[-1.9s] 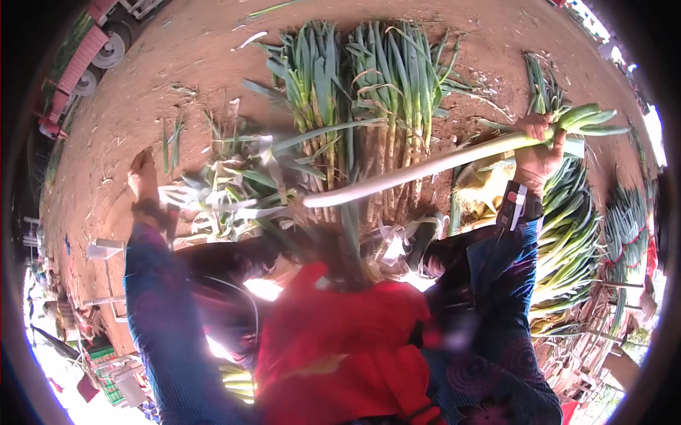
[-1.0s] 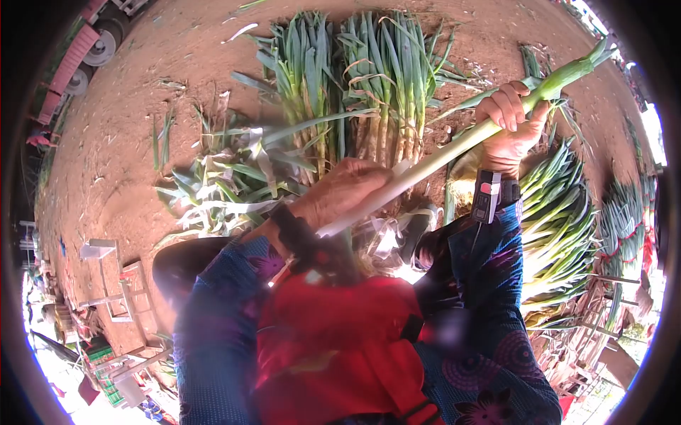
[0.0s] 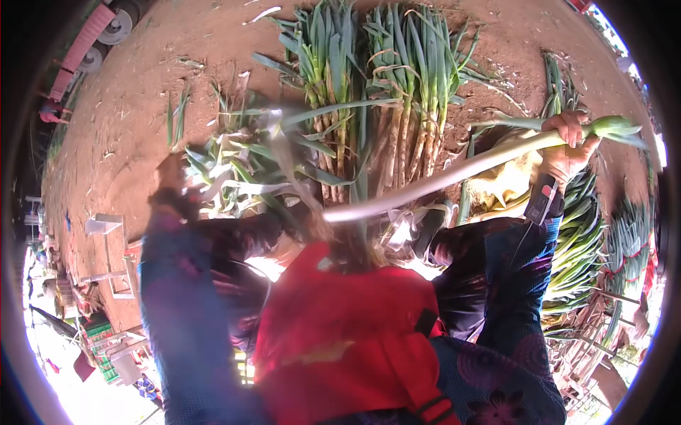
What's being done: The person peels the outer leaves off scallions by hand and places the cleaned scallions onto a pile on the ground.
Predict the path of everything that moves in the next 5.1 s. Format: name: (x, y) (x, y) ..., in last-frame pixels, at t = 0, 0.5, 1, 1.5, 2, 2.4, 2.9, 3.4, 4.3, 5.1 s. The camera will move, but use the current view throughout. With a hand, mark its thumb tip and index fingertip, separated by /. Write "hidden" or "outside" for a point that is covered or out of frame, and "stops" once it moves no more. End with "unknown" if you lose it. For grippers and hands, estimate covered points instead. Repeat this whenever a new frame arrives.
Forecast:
long scallion: (500, 155) (463, 125) (460, 132) (465, 132) (458, 133) (493, 134) (518, 148) (611, 185) hidden hidden
left hand: (183, 151)/(186, 153) (365, 145)/(365, 119) (392, 149)/(392, 139) (356, 149)/(348, 144) (187, 135)/(184, 137) (300, 169)/(310, 124) (236, 160)/(237, 166) (203, 159)/(202, 170) (280, 177)/(292, 162) (300, 169)/(305, 156)
right hand: (602, 141)/(586, 120) (547, 110)/(533, 108) (541, 114)/(527, 116) (541, 120)/(532, 123) (560, 133)/(547, 127) (557, 135)/(542, 129) (575, 153)/(563, 147) unknown

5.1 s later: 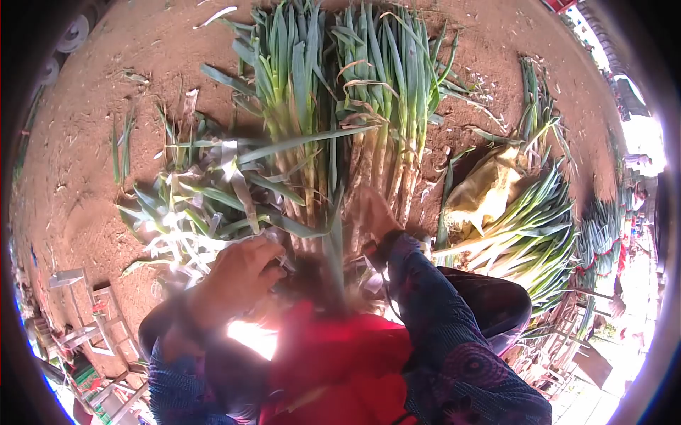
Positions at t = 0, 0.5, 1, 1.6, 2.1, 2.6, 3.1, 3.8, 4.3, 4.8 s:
long scallion: (365, 143) (368, 169) (421, 254) (415, 299) (342, 220) (352, 211) (319, 232) (276, 244) (272, 188) (271, 244)
left hand: (278, 274)/(279, 251) (284, 264)/(285, 252) (406, 272)/(410, 268) (415, 298)/(416, 271) (309, 216)/(312, 192) (144, 212)/(138, 201) (271, 165)/(279, 169) (251, 252)/(238, 214) (256, 227)/(238, 198) (234, 275)/(239, 230)
right hand: (366, 189)/(359, 200) (370, 252)/(366, 260) (432, 384)/(431, 366) (442, 403)/(439, 378) (416, 340)/(401, 337) (400, 296)/(395, 311) (416, 382)/(400, 359) (266, 259)/(264, 227) (270, 229)/(271, 201) (274, 275)/(253, 262)

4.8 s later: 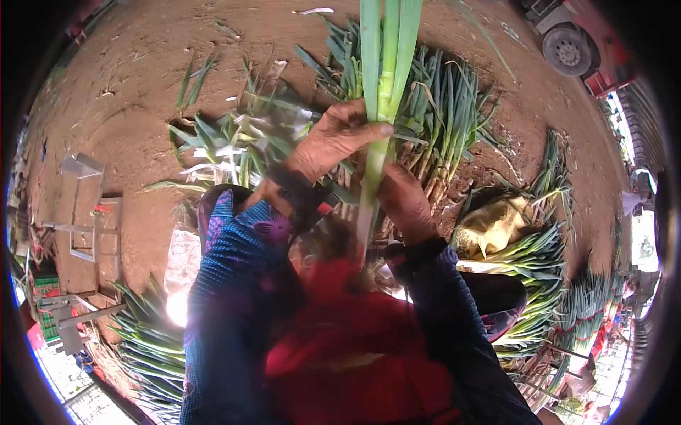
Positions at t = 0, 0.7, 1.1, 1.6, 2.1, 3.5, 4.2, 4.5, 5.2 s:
long scallion: (377, 154) (375, 142) (377, 158) (335, 130) (263, 130) (288, 129) (283, 129) (269, 126) (228, 138)
long green scallion leaf: hidden hidden hidden (389, 142) (431, 171) (357, 111) stops
white scallion peel strip: hidden hidden hidden hidden hidden hidden (369, 160) (438, 185) (476, 217)
left hand: (389, 131)/(393, 116) (383, 134)/(380, 115) (393, 130)/(393, 108) (310, 79)/(324, 93) (187, 81)/(206, 88) (262, 77)/(264, 78) (255, 80)/(247, 85) (230, 85)/(224, 93) (184, 100)/(190, 107)
right hand: (391, 158)/(368, 155) (398, 154)/(393, 150) (401, 165)/(389, 159) (397, 185)/(392, 178) (483, 244)/(481, 239) (329, 193)/(334, 181) (362, 196)/(363, 193) (458, 192)/(455, 188) (498, 223)/(504, 220)

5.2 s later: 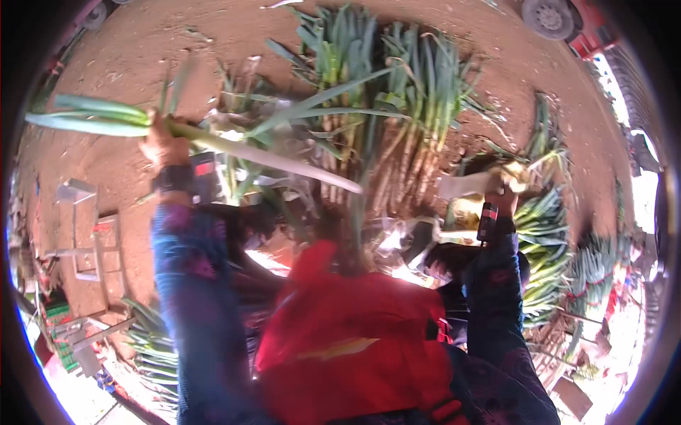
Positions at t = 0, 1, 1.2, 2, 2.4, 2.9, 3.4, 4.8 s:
long scallion: (202, 138) (452, 128) (550, 158) hidden hidden hidden hidden hidden
long scallion: hidden hidden hidden hidden hidden hidden (397, 133) (379, 148)
white scallion peel strip: (468, 185) hidden hidden (341, 140) stops
left hand: (155, 110)/(163, 115) (449, 143)/(450, 136) (549, 193)/(539, 165) (322, 77)/(327, 75) (334, 75)/(335, 79) (340, 82)/(340, 88) (361, 132)/(358, 135) (369, 128)/(362, 115)
right hand: (491, 188)/(497, 185) (437, 248)/(429, 231) (512, 237)/(500, 226) (444, 204)/(441, 204) (407, 179)/(405, 178) (400, 166)/(396, 172) (386, 212)/(379, 216) (414, 278)/(414, 263)

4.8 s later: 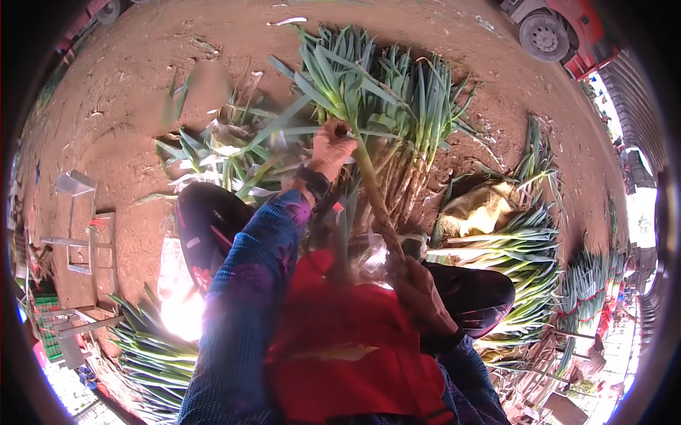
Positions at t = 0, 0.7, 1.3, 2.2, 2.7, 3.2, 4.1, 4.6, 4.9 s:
long scallion: (364, 161) (356, 165) (354, 146) (325, 130) (303, 135) (271, 128) (231, 115) (268, 108) (283, 118)
left hand: (357, 143)/(351, 132) (243, 106)/(238, 97) (340, 97)/(341, 104) (313, 80)/(319, 87) (267, 69)/(293, 84) (217, 76)/(245, 83) (184, 86)/(200, 78) (238, 78)/(254, 73) (262, 81)/(282, 84)
right hand: (394, 283)/(395, 270) (390, 243)/(381, 243) (399, 272)/(401, 269) (349, 151)/(343, 149) (348, 164)/(332, 164) (410, 177)/(407, 180) (427, 121)/(418, 116) (281, 108)/(285, 102) (289, 114)/(286, 99)

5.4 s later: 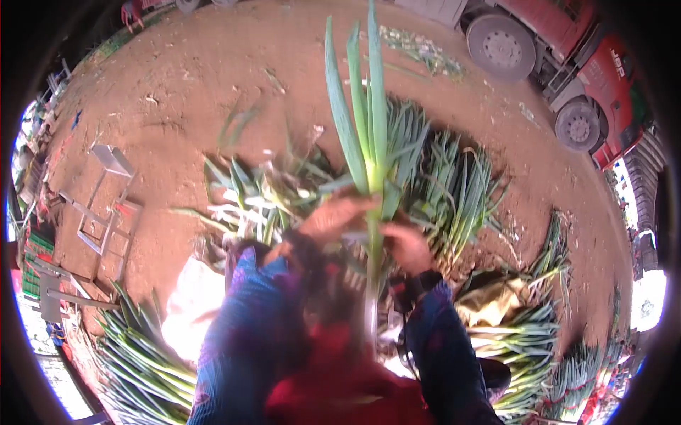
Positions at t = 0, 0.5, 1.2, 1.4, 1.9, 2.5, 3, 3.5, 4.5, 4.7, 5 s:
long scallion: (375, 221) (361, 216) (357, 221) (352, 219) (358, 226) (452, 238) (492, 266) (515, 292) (510, 303) (511, 312) (522, 310)
long green scallion leaf: hidden (377, 193) (441, 216) (459, 241) (382, 196) (408, 226) stops
white scallion peel strip: hidden hidden hidden hidden hidden hidden hidden (436, 292) (424, 334) (429, 341) (406, 304)
left hand: (380, 195)/(387, 190) (367, 189)/(366, 181) (355, 188)/(360, 183) (348, 193)/(355, 184) (355, 220)/(370, 194) (446, 238)/(452, 238) (479, 256)/(483, 257) (415, 268)/(417, 273) (430, 319)/(427, 326) (425, 336)/(414, 342) (349, 283)/(342, 268)
right hand: (387, 225)/(374, 199) (363, 224)/(368, 209) (478, 252)/(477, 240) (538, 263)/(538, 259) (392, 182)/(388, 179) (463, 208)/(445, 202) (524, 241)/(502, 231) (554, 259)/(536, 253) (565, 280)/(560, 279) (569, 288)/(564, 288) (563, 321)/(565, 316)

